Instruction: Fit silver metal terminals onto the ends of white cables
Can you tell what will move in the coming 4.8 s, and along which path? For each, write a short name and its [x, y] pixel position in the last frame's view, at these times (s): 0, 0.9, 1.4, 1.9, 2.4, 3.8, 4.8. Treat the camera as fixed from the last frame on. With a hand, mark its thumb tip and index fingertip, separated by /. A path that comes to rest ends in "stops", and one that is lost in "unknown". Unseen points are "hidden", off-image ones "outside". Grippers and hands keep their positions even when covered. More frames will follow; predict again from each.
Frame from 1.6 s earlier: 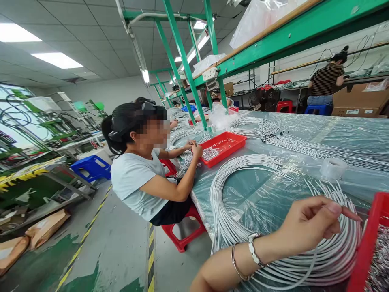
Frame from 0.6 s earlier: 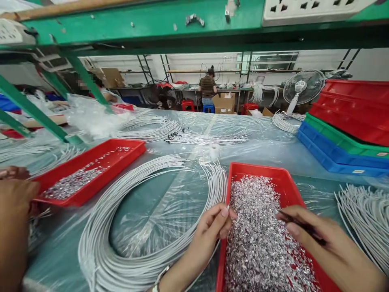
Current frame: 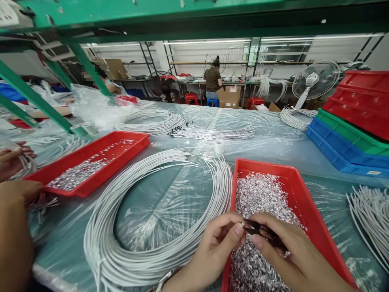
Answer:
small dark snips: [265, 234] [256, 229] [261, 235] [261, 236] [271, 225] [269, 218] [270, 223]
left hand: [243, 224]/[249, 235] [246, 228]/[251, 233] [246, 233]/[254, 232] [243, 233]/[251, 235] [240, 228]/[245, 239] [246, 225]/[245, 237] [245, 220]/[242, 240]
right hand: [255, 234]/[246, 229] [254, 236]/[244, 225] [253, 236]/[244, 227] [254, 238]/[244, 233] [248, 231]/[249, 228] [250, 228]/[255, 233] [248, 223]/[250, 229]

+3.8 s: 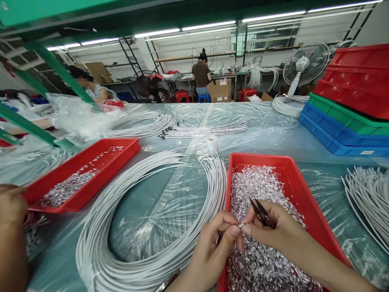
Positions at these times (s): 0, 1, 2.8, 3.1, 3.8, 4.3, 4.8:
small dark snips: [261, 213] [263, 219] hidden hidden [305, 173] [303, 173] [300, 171]
white cable: hidden hidden outside outside outside [146, 167] [251, 163]
left hand: [237, 224]/[238, 235] [236, 219]/[235, 239] outside outside outside [146, 230]/[172, 233] [273, 164]/[274, 189]

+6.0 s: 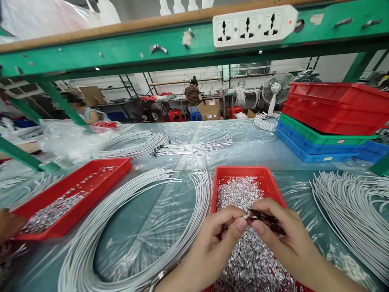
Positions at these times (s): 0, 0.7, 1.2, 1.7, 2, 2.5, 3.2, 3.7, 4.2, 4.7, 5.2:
small dark snips: [266, 221] [265, 230] [264, 231] [264, 231] [265, 231] [266, 233] [280, 225] [282, 225] [278, 219] stops
white cable: [243, 217] [247, 227] [247, 227] [246, 226] [248, 227] [251, 230] [243, 220] [250, 231] [250, 231] [249, 225] [248, 224]
left hand: [247, 217]/[256, 231] [247, 228]/[264, 234] [244, 228]/[264, 231] [245, 230]/[259, 231] [246, 233]/[261, 231] [247, 233]/[261, 232] [244, 224]/[252, 233] [250, 233]/[258, 245] [250, 233]/[253, 253] [244, 226]/[243, 232] [245, 226]/[244, 233]
right hand: [250, 223]/[251, 223] [253, 234]/[249, 228] [250, 231]/[244, 234] [248, 233]/[249, 240] [247, 234]/[248, 241] [247, 235]/[244, 238] [251, 230]/[249, 223] [251, 231]/[256, 235] [251, 235]/[258, 236] [249, 225]/[256, 230] [247, 223]/[251, 228]

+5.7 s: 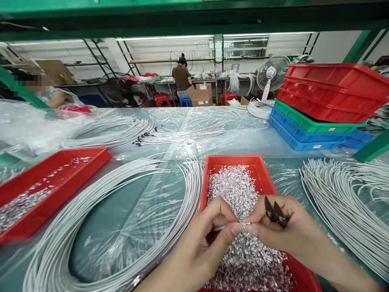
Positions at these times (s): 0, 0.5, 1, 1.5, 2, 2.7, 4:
small dark snips: [275, 213] [272, 207] [272, 207] [271, 207] [270, 205] [269, 209] [267, 209]
white cable: [242, 225] [242, 220] [240, 216] [241, 219] [243, 221] [243, 229] [239, 226]
left hand: [239, 222]/[232, 235] [240, 214]/[233, 230] [239, 212]/[232, 231] [239, 214]/[233, 233] [242, 213]/[234, 233] [245, 221]/[232, 235] [242, 214]/[231, 241]
right hand: [242, 228]/[249, 234] [242, 222]/[250, 226] [242, 221]/[246, 225] [241, 222]/[248, 225] [244, 223]/[253, 222] [245, 238]/[255, 231] [240, 234]/[253, 227]

